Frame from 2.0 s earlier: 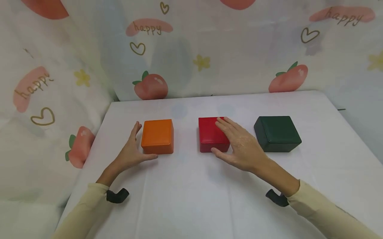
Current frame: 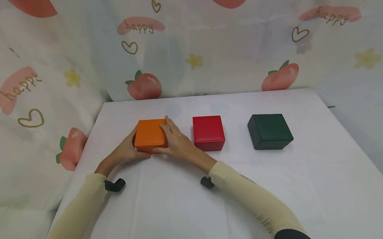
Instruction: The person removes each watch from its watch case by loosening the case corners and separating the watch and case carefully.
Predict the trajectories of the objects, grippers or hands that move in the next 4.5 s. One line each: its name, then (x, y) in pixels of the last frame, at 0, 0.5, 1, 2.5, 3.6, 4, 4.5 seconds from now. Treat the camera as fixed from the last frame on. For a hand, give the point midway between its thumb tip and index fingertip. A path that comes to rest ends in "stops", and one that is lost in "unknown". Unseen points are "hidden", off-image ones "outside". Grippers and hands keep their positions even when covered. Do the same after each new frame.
orange watch box: (151, 136) (151, 136) (150, 136) (150, 135) (150, 132) (151, 130) (151, 128)
right hand: (164, 137) (165, 136) (163, 134) (162, 120) (165, 112) (167, 109) (167, 107)

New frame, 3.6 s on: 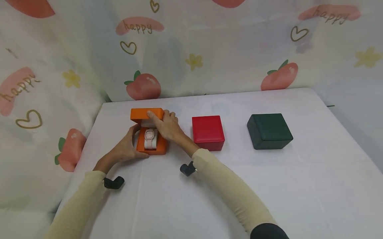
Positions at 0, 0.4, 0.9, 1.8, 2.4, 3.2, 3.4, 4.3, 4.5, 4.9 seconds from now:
right hand: (164, 113) (166, 109) (167, 107) (163, 107) (155, 132) (159, 138) (160, 138) (157, 138) stops

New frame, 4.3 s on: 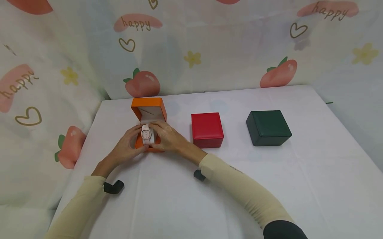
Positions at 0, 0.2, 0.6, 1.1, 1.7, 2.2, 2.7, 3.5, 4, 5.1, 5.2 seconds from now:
pink wristwatch: (146, 135) (146, 135) (145, 137) (141, 131) (145, 132) (146, 139) (144, 148) (146, 152) stops
white watch cushion: (149, 136) (149, 135) (148, 135) (146, 133) (147, 135) (148, 143) (147, 151) (147, 156) (144, 156) stops
left hand: (154, 137) (154, 136) (154, 136) (153, 134) (151, 135) (153, 143) (151, 153) (153, 157) stops
right hand: (156, 136) (156, 136) (156, 136) (153, 132) (155, 134) (157, 143) (153, 152) (151, 156) stops

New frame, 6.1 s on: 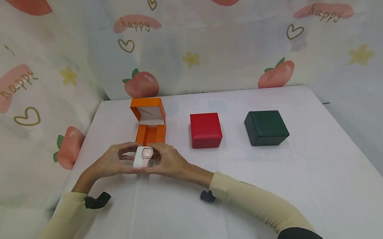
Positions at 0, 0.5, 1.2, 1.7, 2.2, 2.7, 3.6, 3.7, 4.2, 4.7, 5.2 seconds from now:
pink wristwatch: (147, 153) (149, 153) (144, 160) (143, 171) (146, 177) stops
white watch cushion: (139, 157) (138, 157) (128, 149) (128, 149) (129, 150) (129, 150) (133, 147) (134, 146) (137, 140) (142, 134) (146, 133)
left hand: (148, 158) (145, 156) (134, 150) (134, 150) (135, 150) (136, 150) (139, 146) (140, 147) (143, 139) (148, 134) (151, 133)
right hand: (151, 159) (151, 158) (150, 162) (151, 171) (156, 179) (157, 185) (151, 191) (150, 191) (150, 175) (160, 159) (164, 155)

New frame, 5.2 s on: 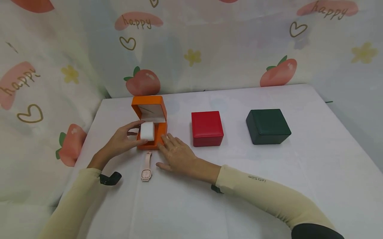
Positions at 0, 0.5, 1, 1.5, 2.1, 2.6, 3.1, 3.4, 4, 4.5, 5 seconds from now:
left hand: (153, 132) (156, 132) (157, 132) (159, 133) (159, 134) (160, 136) (160, 135) (160, 136) (161, 130) (174, 130) (194, 133)

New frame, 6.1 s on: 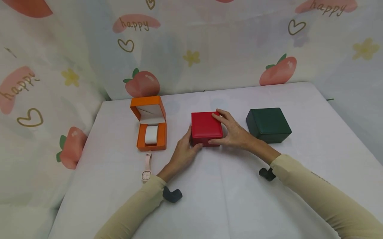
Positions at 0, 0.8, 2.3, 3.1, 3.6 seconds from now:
red watch box: (207, 129) (207, 129) (206, 125) (206, 120) (206, 119)
right hand: (218, 128) (218, 125) (216, 108) (215, 100) (215, 98)

